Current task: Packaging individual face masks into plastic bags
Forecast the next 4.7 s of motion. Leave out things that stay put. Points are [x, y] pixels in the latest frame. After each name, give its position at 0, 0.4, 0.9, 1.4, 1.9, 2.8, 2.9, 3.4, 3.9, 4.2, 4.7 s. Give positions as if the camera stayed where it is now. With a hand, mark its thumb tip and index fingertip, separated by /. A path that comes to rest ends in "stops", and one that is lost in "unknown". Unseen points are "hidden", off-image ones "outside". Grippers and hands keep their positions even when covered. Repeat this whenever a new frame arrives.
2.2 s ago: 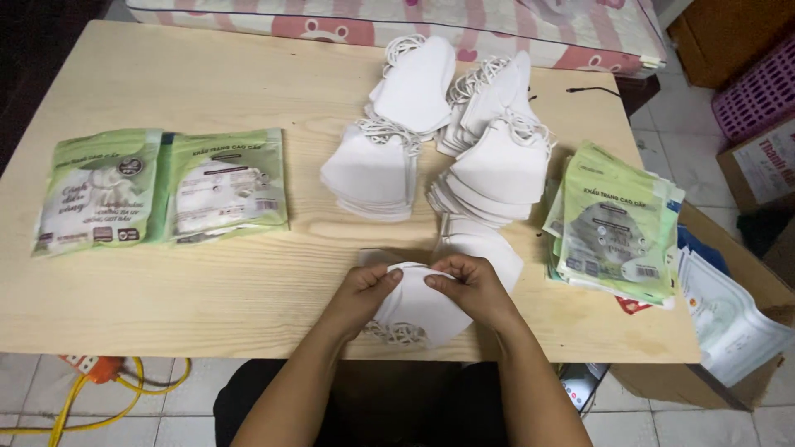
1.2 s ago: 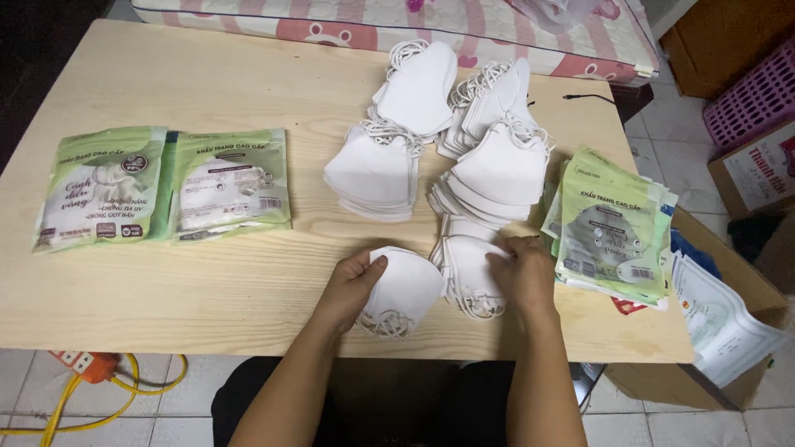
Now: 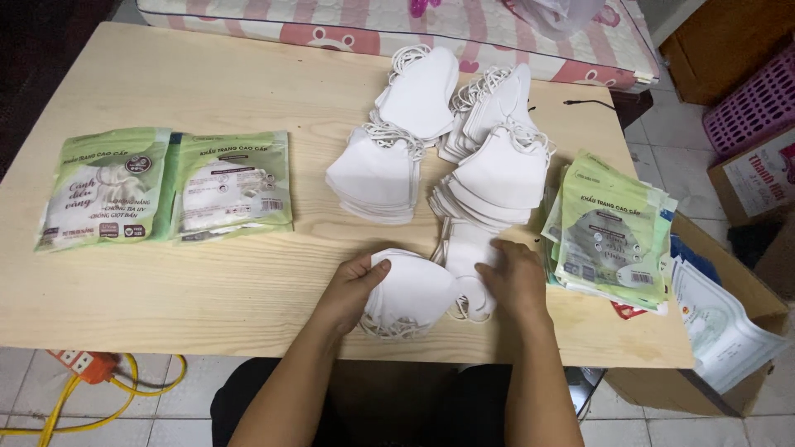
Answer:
white face mask: [472, 261] [472, 261] [470, 267] [443, 303] [422, 302] hidden hidden hidden hidden hidden hidden
white face mask: hidden hidden hidden hidden [484, 253] [482, 269] [485, 283] [423, 294] hidden hidden hidden
white face mask: hidden hidden hidden hidden hidden hidden hidden [475, 257] [475, 257] [468, 264] [432, 296]
right hand: [480, 267]/[495, 243] [476, 267]/[487, 243] [476, 260]/[484, 252] [451, 280]/[455, 269] [429, 277]/[431, 269] [507, 260]/[515, 254] [505, 264]/[511, 259] [432, 275]/[436, 269] [470, 274]/[482, 245] [491, 253]/[497, 253] [443, 273]/[446, 267]

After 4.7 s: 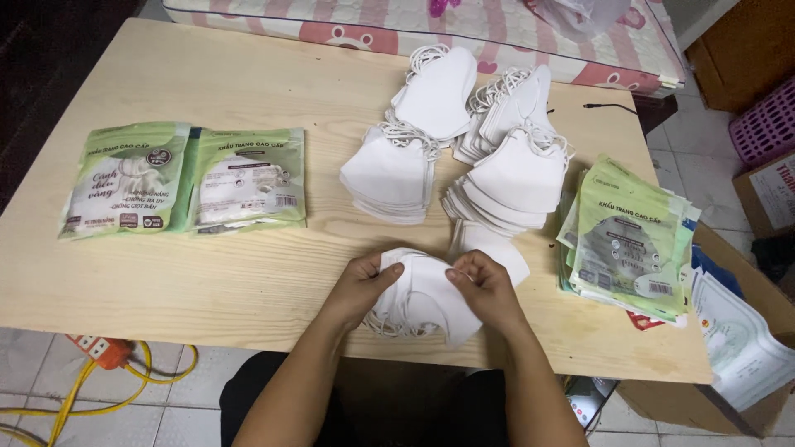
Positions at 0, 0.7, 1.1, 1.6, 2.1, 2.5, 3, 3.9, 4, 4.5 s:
stack of white face masks: [404, 294] [420, 290] [414, 288] [400, 289] [416, 287] [417, 288] [416, 287] stops
white face mask: [497, 251] [497, 251] [486, 260] [447, 288] hidden hidden hidden hidden hidden hidden
white face mask: hidden hidden hidden hidden hidden [483, 255] [482, 258] [498, 259] [476, 272] [429, 291]
right hand: [454, 274]/[457, 267] [494, 257]/[517, 239] [503, 255]/[516, 248] [464, 271]/[469, 265] [468, 263]/[473, 259] [498, 269]/[518, 240] [514, 257]/[515, 252] [533, 249]/[539, 249] [495, 259]/[502, 255] [444, 276]/[453, 265]

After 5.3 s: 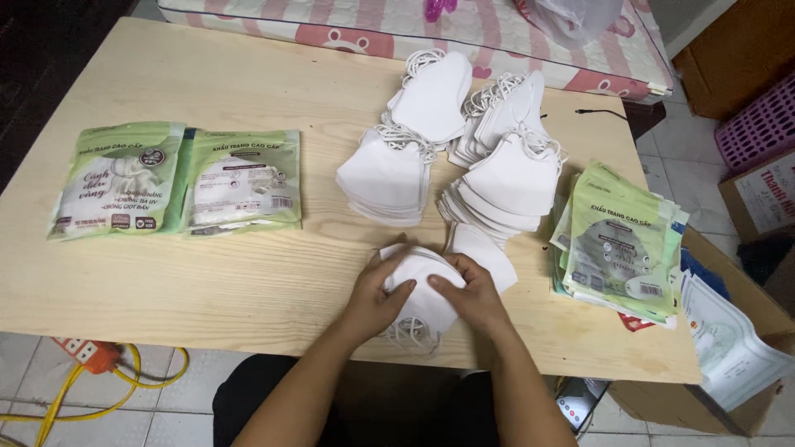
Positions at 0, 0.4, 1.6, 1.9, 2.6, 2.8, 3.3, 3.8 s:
stack of white face masks: [420, 288] [404, 282] [394, 292] [412, 296] [412, 296] [411, 295] [409, 293] [404, 300]
white face mask: [484, 255] [484, 255] [441, 289] hidden hidden hidden hidden hidden
white face mask: hidden hidden hidden [469, 247] [472, 259] [475, 259] [512, 272] [429, 291]
left hand: [412, 280]/[413, 243] [390, 271]/[392, 251] [397, 256]/[407, 266] [402, 268]/[405, 276] [397, 267]/[399, 271] [395, 265]/[399, 271] [397, 265]/[401, 273] [393, 251]/[411, 272]
right hand: [427, 278]/[433, 263] [492, 271]/[511, 251] [469, 274]/[473, 266] [464, 271]/[471, 261] [495, 259]/[506, 253] [503, 255]/[509, 251] [529, 261]/[541, 259] [453, 273]/[457, 267]

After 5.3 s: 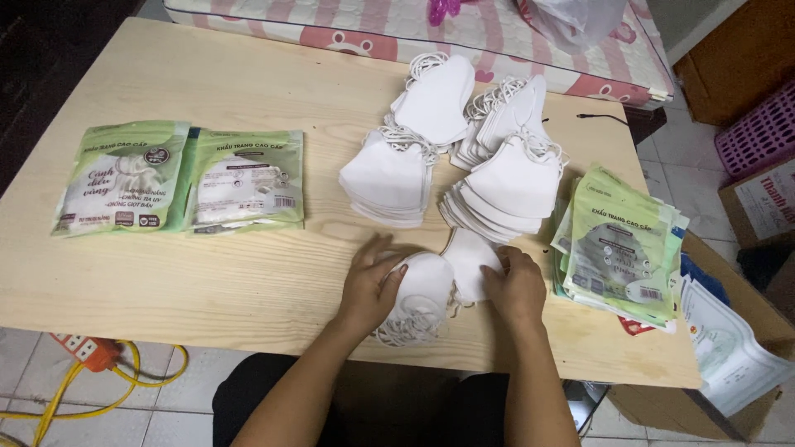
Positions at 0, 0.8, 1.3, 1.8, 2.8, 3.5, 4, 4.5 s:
stack of white face masks: [416, 293] [410, 298] [405, 298] [408, 298] [419, 299] [408, 304] [413, 307] [396, 306]
small bunch of white face masks: hidden hidden hidden hidden hidden [441, 295] [424, 293] [355, 233]
white face mask: [471, 261] [495, 279] [464, 291] [435, 292] hidden hidden hidden hidden
left hand: [403, 266]/[408, 253] [394, 264]/[401, 278] [394, 266]/[402, 277] [394, 254]/[410, 269] [396, 254]/[408, 243] [391, 259]/[406, 254] [402, 264]/[410, 262] [311, 225]/[319, 221]
right hand: [486, 270]/[502, 252] [522, 264]/[528, 258] [492, 271]/[497, 264] [460, 271]/[465, 267] [458, 272]/[462, 268] [467, 273]/[472, 269] [459, 264]/[453, 262] [396, 308]/[415, 251]

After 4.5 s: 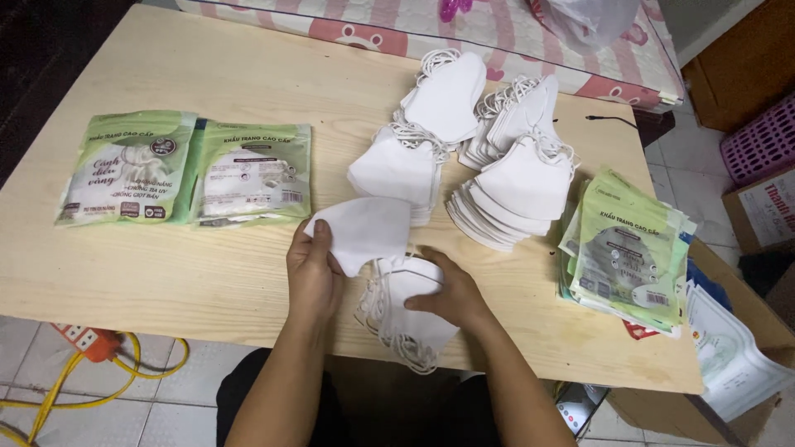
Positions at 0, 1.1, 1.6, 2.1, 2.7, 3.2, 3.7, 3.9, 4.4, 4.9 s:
stack of white face masks: [410, 308] [474, 256] [481, 246] stops
small bunch of white face masks: [363, 231] [417, 284] [413, 280] [409, 293] [421, 289] [413, 285] [410, 285] [407, 278] [395, 266] [404, 309]
white face mask: hidden hidden [479, 268] [435, 302] hidden hidden hidden hidden hidden hidden
white face mask: hidden hidden hidden hidden hidden [470, 271] [467, 271] [470, 275] [496, 298] [434, 311]
left hand: [319, 222]/[327, 218] [399, 261]/[413, 271] [393, 260]/[405, 265] [405, 264]/[417, 281] [406, 267]/[417, 280] [396, 263]/[407, 270] [393, 263]/[404, 271] [387, 254]/[403, 257] [370, 245]/[382, 234] [408, 276]/[413, 297]
right hand: [402, 308]/[421, 250] [483, 259]/[498, 244] [499, 250]/[506, 254] [445, 281]/[453, 274] [464, 262]/[476, 252] [485, 265]/[493, 259] [480, 256]/[483, 252] [493, 254]/[497, 251] [531, 272]/[540, 267] [448, 285]/[452, 274]

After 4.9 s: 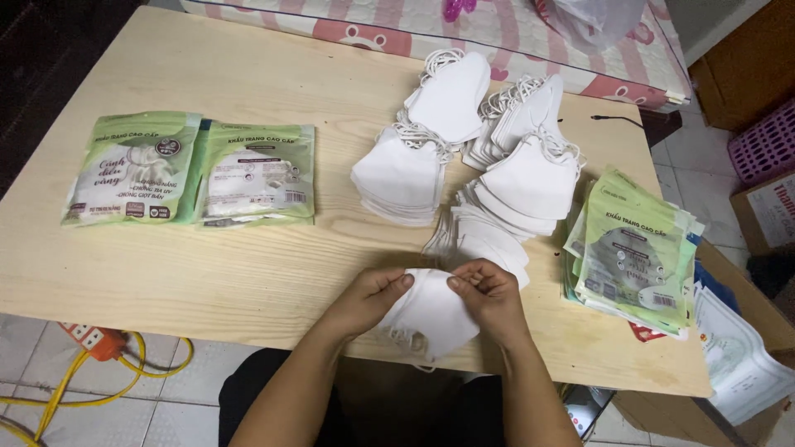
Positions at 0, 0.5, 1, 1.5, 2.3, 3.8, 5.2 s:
small bunch of white face masks: [407, 308] [426, 310] [428, 315] [425, 316] [409, 291] [425, 304] [424, 309]
left hand: [411, 275]/[416, 296] [417, 273]/[421, 294] [422, 278]/[426, 297] [421, 284]/[429, 294] [396, 264]/[404, 269] [416, 273]/[424, 266] [422, 277]/[427, 267]
right hand: [452, 284]/[456, 274] [442, 283]/[446, 274] [443, 287]/[446, 279] [435, 286]/[438, 276] [501, 257]/[511, 254] [481, 267]/[493, 243] [432, 273]/[437, 271]

